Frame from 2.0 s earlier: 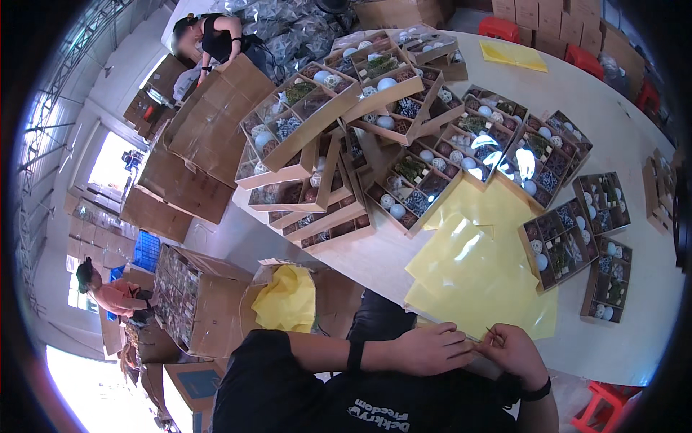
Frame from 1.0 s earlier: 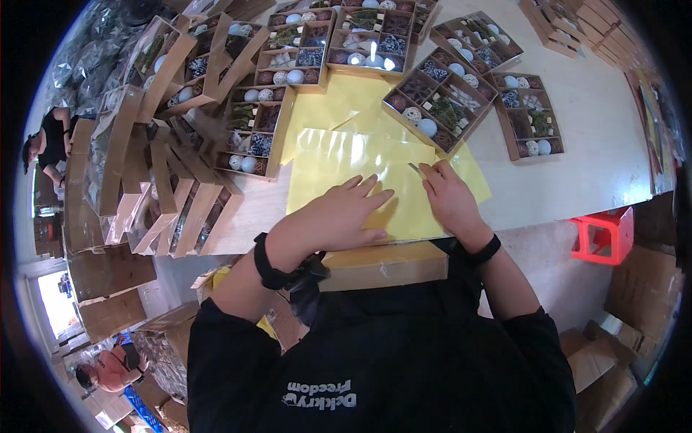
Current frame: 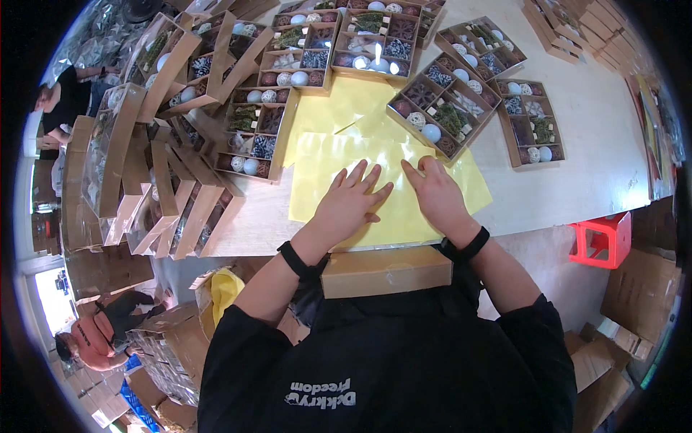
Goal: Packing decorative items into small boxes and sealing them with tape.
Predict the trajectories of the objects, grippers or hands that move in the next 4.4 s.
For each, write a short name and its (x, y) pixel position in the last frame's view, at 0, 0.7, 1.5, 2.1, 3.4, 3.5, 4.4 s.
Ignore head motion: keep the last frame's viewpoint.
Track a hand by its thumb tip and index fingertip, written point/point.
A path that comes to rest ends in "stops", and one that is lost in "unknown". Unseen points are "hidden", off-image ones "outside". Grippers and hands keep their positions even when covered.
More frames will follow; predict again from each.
small yellow craft knife: (416, 170) (480, 178) (452, 239) (454, 256) (447, 208) (455, 202) (419, 221)
cardboard ornament box with clear lid: (386, 272) (386, 272) (391, 262) (409, 265) (399, 265) (395, 269) (388, 274)
left hand: (374, 220)/(391, 185) (395, 286)/(393, 211) (354, 282)/(366, 244) (403, 289)/(402, 225) (406, 286)/(400, 254) (403, 290)/(398, 257) (319, 249)/(341, 224)
right hand: (422, 186)/(408, 163) (477, 184)/(467, 167) (462, 245)/(449, 230) (443, 267)/(426, 260) (452, 226)/(440, 208) (458, 220)/(446, 200) (432, 229)/(417, 222)

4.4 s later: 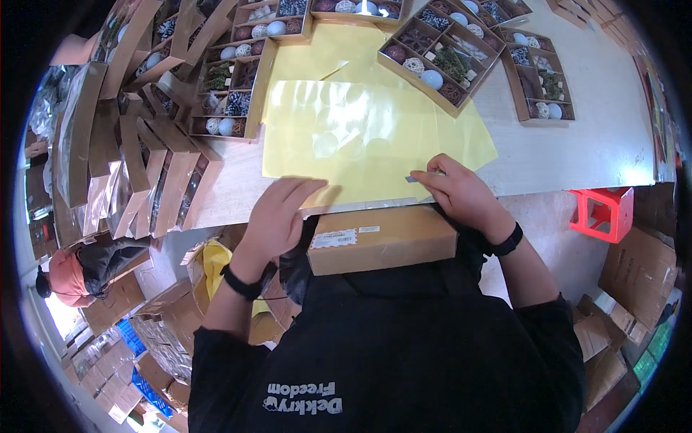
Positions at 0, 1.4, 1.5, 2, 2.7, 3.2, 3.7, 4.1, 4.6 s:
small yellow craft knife: (415, 179) (424, 170) (422, 170) (408, 163) (441, 132) (460, 134) (466, 140) (470, 145) (489, 138)
cardboard ornament box with clear lid: (382, 240) (382, 240) (382, 240) (382, 240) (382, 240) (383, 236) (379, 106) outside outside
cardboard ornament box with clear lid: (441, 55) (441, 55) (441, 55) (441, 55) (441, 55) (441, 55) (441, 55) (441, 55) (450, 41)
yellow sheet of clear round stickers: (350, 136) (346, 117) (343, 117) (338, 110) (364, 122) stops
left hand: (303, 213)/(326, 184) (383, 171)/(367, 130) (384, 172)/(369, 132) (383, 169)/(369, 130) (380, 223)/(383, 154) (368, 224)/(370, 168) (312, 131)/(315, 87) (336, 0)/(336, 20) (404, 38)/(390, 46)
right hand: (430, 187)/(413, 179) (430, 183)/(403, 167) (429, 184)/(401, 167) (423, 168)/(408, 157) (449, 140)/(433, 124) (462, 145)/(450, 128) (476, 155)/(465, 134) (477, 153)/(464, 129) (476, 151)/(460, 127)

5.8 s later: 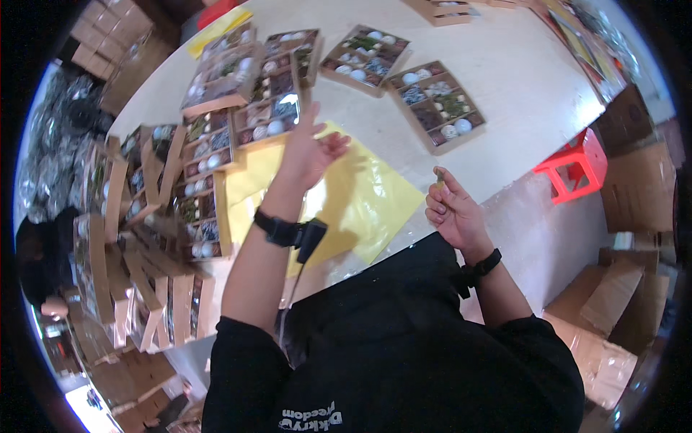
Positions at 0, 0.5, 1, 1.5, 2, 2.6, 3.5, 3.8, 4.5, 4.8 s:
small yellow craft knife: (439, 187) (504, 209) (496, 200) (440, 213) (362, 230) (378, 252) (358, 280) (358, 280) (370, 257) (357, 251)
cardboard ornament box with clear lid: (436, 106) (428, 116) (445, 171) (361, 299) (353, 299) (336, 305) (340, 302) (340, 304) (354, 294) (362, 285)
left hand: (312, 105)/(326, 125) (412, 110)/(405, 111) (428, 156)/(425, 148) (346, 323)/(361, 295) (357, 315)/(357, 286) (309, 266)/(313, 266) (349, 323)/(331, 299) (352, 319)/(328, 296) (359, 306)/(353, 291) (362, 306)/(353, 285)
right hand: (444, 188)/(434, 168) (504, 217)/(499, 193) (498, 209)/(492, 185) (439, 210)/(427, 188) (376, 235)/(353, 226) (379, 261)/(350, 258) (350, 299)/(352, 293) (346, 296)/(350, 287) (361, 276)/(371, 267) (357, 270)/(365, 267)

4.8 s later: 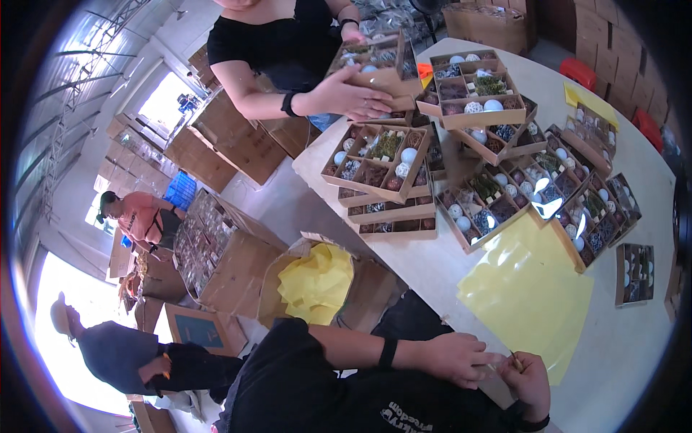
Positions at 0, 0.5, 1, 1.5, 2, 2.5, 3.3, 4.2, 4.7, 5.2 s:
small yellow craft knife: (516, 360) (512, 361) (536, 354) (545, 350) (555, 345) (563, 302) (559, 299) (545, 325) (553, 346) (536, 365)
cardboard ornament box with clear lid: (476, 87) (476, 87) (476, 87) (476, 87) (476, 87) (442, 289) (441, 269) (511, 198) stops
cardboard ornament box with clear lid: (497, 130) (497, 130) (497, 130) (497, 130) (497, 130) (497, 130) (522, 285) (524, 283) (517, 272) (517, 272)
yellow sheet of clear round stickers: (521, 298) (521, 298) (521, 298) (521, 298) (521, 298) (521, 298) (521, 298) (521, 298) (521, 298) (535, 325)
left hand: (472, 385)/(490, 372) (472, 386)/(497, 372) (489, 412)/(546, 351) outside (498, 287)/(512, 257) (437, 270)/(433, 251) (416, 257)/(418, 250) (489, 274)/(481, 249) (507, 318)/(530, 290) (496, 351)/(523, 353)
right hand: (500, 367)/(504, 371) (495, 372)/(503, 368) (526, 356)/(526, 358) (537, 352)/(535, 355) (553, 353)/(557, 337) (553, 309)/(558, 301) (545, 298)/(548, 306) (527, 325)/(540, 318) (550, 355)/(558, 344) (534, 376)/(539, 363)

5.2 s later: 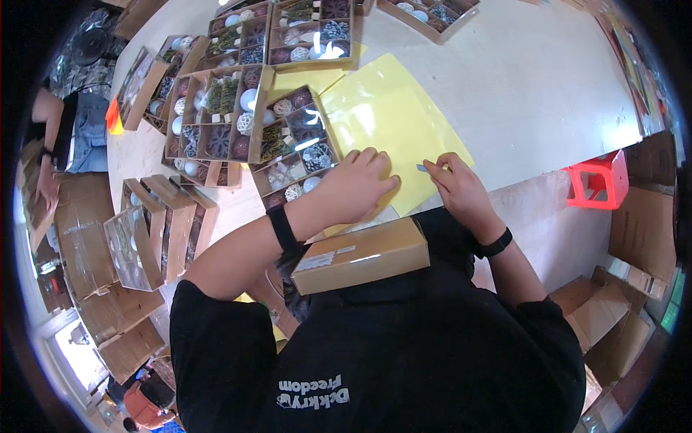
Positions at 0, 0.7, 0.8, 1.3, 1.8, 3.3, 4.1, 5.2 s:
small yellow craft knife: (426, 169) (449, 118) (449, 125) (454, 176) (490, 140) (423, 205) (434, 160) (440, 184)
cardboard ornament box with clear lid: (361, 257) (361, 257) (361, 257) (361, 257) (354, 257) (374, 245) (378, 244) (346, 268)
left hand: (372, 206)/(397, 178) (371, 207)/(388, 177) (380, 195)/(386, 166) (350, 192)/(346, 191) (409, 259)/(390, 218) (395, 260)/(369, 226) (375, 266)/(364, 235) (364, 206)/(399, 188)
right hand: (436, 178)/(426, 165) (448, 131)/(432, 113) (456, 133)/(436, 110) (425, 182)/(411, 163) (460, 141)/(458, 143) (395, 225)/(401, 214) (424, 184)/(422, 172) (454, 198)/(440, 177)

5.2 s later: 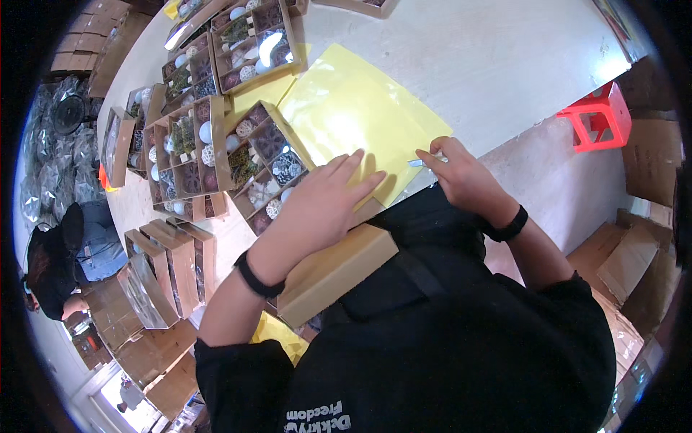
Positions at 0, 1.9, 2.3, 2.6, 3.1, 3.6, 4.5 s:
small yellow craft knife: (424, 161) (350, 167) (359, 233) (352, 229) (337, 231) (371, 160) (370, 133)
cardboard ornament box with clear lid: (337, 275) (337, 275) (331, 267) (327, 268) (328, 264) (332, 265) (362, 265)
left hand: (345, 204)/(376, 177) (312, 253)/(272, 212) (342, 292)/(321, 264) (338, 292)/(311, 259) (332, 291)/(328, 275) (362, 283)/(340, 250) (319, 290)/(317, 249)
right hand: (443, 172)/(421, 154) (319, 183)/(320, 178) (347, 260)/(348, 254) (339, 250)/(341, 242) (331, 248)/(336, 236) (373, 172)/(373, 161) (391, 140)/(372, 124)

